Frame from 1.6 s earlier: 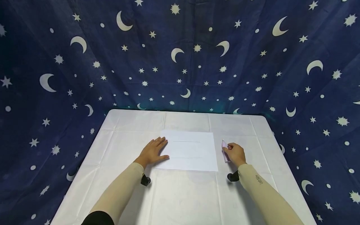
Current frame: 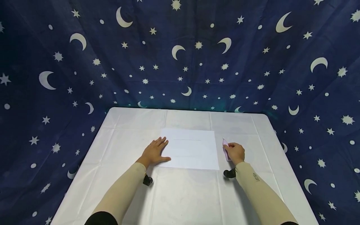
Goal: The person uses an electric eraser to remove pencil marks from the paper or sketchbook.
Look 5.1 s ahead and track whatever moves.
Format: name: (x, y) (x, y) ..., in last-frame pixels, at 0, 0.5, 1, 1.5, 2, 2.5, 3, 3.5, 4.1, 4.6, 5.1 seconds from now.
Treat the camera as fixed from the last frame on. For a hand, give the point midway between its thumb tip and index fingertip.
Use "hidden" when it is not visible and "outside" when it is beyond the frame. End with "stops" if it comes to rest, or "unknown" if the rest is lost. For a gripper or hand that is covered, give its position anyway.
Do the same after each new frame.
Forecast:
light purple electric eraser: (226, 149) (225, 150) (221, 150) (220, 151) (217, 148) (213, 147) (210, 147) stops
right hand: (228, 146) (226, 146) (222, 146) (219, 147) (215, 147) (212, 146) (210, 144) stops

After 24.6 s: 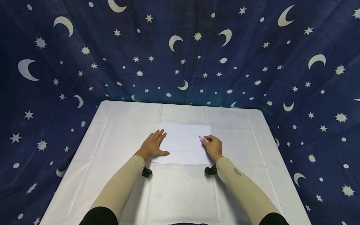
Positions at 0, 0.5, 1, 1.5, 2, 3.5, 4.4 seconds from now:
light purple electric eraser: (204, 141) (200, 141) (204, 141) (201, 141) (203, 140) (197, 141) (197, 141)

